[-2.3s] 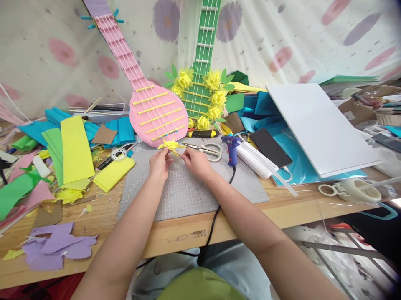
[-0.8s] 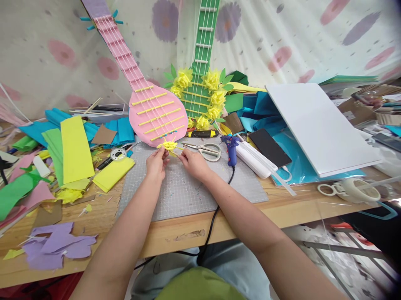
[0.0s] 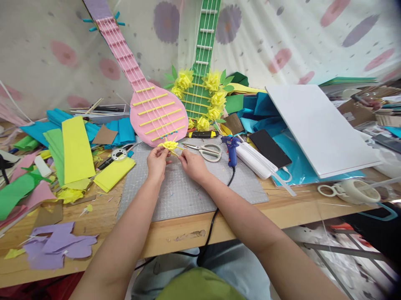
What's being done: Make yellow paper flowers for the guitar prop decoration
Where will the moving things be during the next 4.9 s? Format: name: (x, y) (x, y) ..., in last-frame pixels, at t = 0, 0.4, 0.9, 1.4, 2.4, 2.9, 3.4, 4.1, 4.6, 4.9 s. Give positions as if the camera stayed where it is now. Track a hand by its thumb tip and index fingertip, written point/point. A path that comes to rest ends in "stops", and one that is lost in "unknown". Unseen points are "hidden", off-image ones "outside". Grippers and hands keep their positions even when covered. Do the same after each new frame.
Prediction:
yellow paper flower: (169, 146) (169, 146) (169, 146) (170, 146) (169, 147) (169, 147) (169, 147) (169, 148) (167, 146) (157, 145)
thin wooden stick: (177, 156) (177, 156) (178, 156) (177, 155) (178, 156) (177, 156) (177, 157) (177, 157) (177, 156) (183, 146)
left hand: (169, 148)/(167, 147) (169, 149)/(167, 148) (169, 149)/(167, 149) (168, 150)/(167, 149) (165, 148)/(166, 150) (164, 148)/(164, 149) (165, 148)/(167, 149) (169, 151)/(168, 150) (163, 147)/(163, 148) (154, 146)/(154, 148)

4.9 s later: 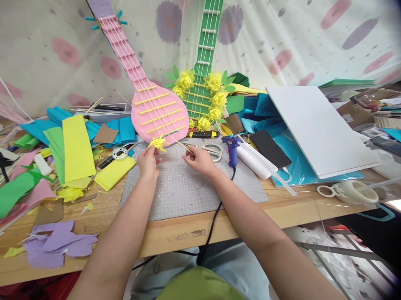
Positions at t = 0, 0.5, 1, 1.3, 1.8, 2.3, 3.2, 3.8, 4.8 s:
yellow paper flower: (158, 144) (179, 149) (185, 148) (185, 149) (182, 152) (183, 153) (186, 149) (186, 153) (188, 154)
thin wooden stick: (184, 146) (189, 139) (197, 139) (200, 133) (188, 140) (187, 140) (187, 138) (181, 143) (183, 141)
left hand: (155, 145)/(155, 147) (164, 146)/(168, 150) (176, 153)/(175, 151) (175, 153)/(176, 153) (179, 155)/(176, 153) (176, 153)/(174, 150) (181, 153)/(178, 149) (178, 152)/(179, 148) (181, 153)/(182, 151)
right hand: (184, 157)/(186, 157) (189, 151)/(189, 151) (194, 148)/(195, 148) (194, 147)/(196, 139) (186, 153)/(187, 146) (187, 153)/(187, 147) (189, 152)/(189, 149) (184, 155)/(185, 154) (184, 154)/(185, 149)

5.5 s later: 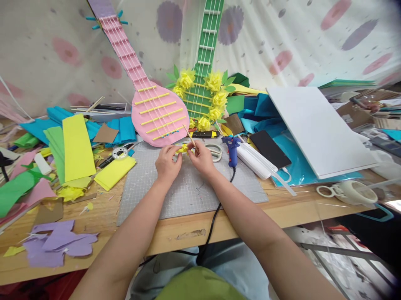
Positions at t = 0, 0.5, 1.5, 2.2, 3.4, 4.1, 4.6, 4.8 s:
yellow paper flower: (183, 150) (184, 150) (185, 153) (185, 154) (188, 150) (186, 150) (190, 149) (191, 148)
thin wooden stick: (190, 138) (191, 139) (190, 140) (191, 139) (192, 138) (195, 138) (204, 139) (206, 140)
right hand: (189, 151)/(187, 147) (188, 150)/(184, 147) (188, 153)/(184, 146) (187, 151)/(185, 146) (190, 149)/(187, 145) (192, 146)/(191, 142) (193, 144)/(196, 146) (194, 141)/(197, 140)

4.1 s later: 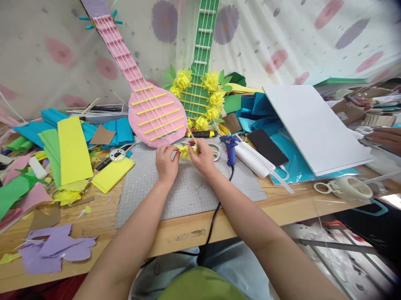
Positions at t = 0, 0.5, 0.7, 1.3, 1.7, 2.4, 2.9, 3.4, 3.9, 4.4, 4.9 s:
thin wooden stick: (193, 138) (202, 139) (204, 140) (201, 140) (203, 140) (201, 140) (202, 140) (198, 136) (198, 136) (198, 136) (192, 138)

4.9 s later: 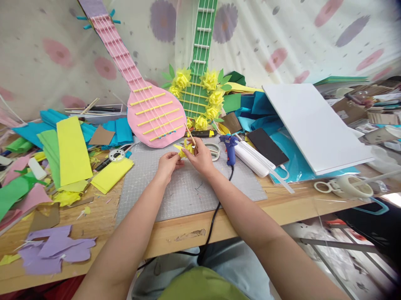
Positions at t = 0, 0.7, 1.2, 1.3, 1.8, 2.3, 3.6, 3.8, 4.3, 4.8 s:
yellow paper flower: (185, 149) (187, 147) (188, 148) (188, 148) (176, 138) (177, 139) (174, 141) stops
thin wooden stick: (192, 137) (197, 136) (201, 135) (202, 135) (176, 150) stops
left hand: (181, 157)/(180, 155) (182, 151)/(181, 151) (184, 156)/(183, 153) (183, 155)/(182, 152) (171, 151)/(171, 146) (172, 147)/(171, 145) stops
right hand: (184, 150)/(187, 140) (188, 144)/(193, 138) (190, 142)/(195, 138) (194, 139)/(197, 136) (181, 152)/(184, 157) (181, 152)/(184, 161) (181, 156)/(181, 160) (180, 156)/(180, 160) (181, 155)/(182, 158) (184, 153)/(182, 158)

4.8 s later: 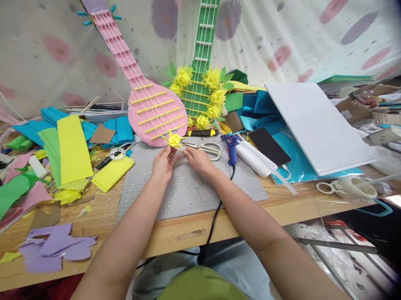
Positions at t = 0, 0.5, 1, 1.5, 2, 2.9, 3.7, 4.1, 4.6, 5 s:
yellow paper flower: (174, 140) (173, 142) (171, 148) (172, 148) (174, 148) (174, 149) (176, 147) stops

